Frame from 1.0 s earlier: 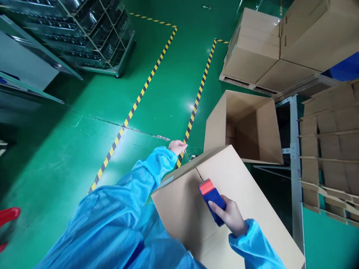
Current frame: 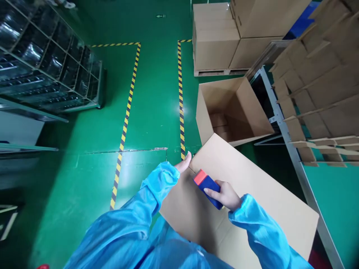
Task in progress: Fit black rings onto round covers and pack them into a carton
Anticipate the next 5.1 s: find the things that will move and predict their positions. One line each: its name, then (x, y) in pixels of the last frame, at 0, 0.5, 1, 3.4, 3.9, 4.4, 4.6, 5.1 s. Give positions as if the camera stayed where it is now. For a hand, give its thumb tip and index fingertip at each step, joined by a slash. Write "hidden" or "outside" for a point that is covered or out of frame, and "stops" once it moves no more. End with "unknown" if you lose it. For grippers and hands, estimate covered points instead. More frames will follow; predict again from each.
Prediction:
blue and orange tape dispenser: (209, 188) (284, 246) outside outside outside outside outside outside
left hand: (191, 154)/(191, 151) (202, 162)/(197, 150) (225, 179)/(222, 166) outside (332, 194)/(327, 193) (302, 192)/(296, 187) (306, 195)/(299, 188) outside
right hand: (204, 189)/(210, 191) (278, 247)/(273, 244) outside outside outside outside outside outside

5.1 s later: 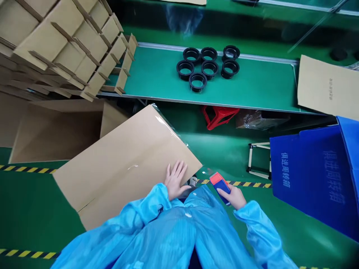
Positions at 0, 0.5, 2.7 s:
blue and orange tape dispenser: (221, 188) (216, 183) outside
left hand: (189, 180)/(186, 164) (189, 183)/(187, 167) (64, 167)/(67, 167)
right hand: (217, 189)/(219, 189) (212, 185)/(216, 188) outside

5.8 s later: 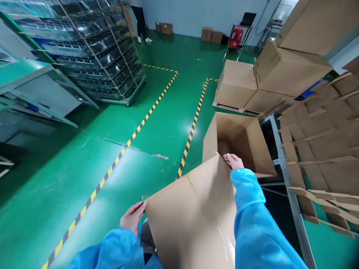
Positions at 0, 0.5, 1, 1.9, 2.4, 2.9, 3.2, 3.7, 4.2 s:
left hand: (145, 203)/(142, 202) (150, 197)/(148, 197) (151, 192)/(147, 194) (153, 191)/(153, 191) (155, 192)/(156, 188) (212, 177)/(210, 171) (297, 252)/(294, 242) (310, 268)/(307, 257) outside/(312, 264)
right hand: (226, 152)/(224, 157) (219, 147)/(215, 156) (216, 147)/(214, 154) (198, 158)/(206, 157) unknown

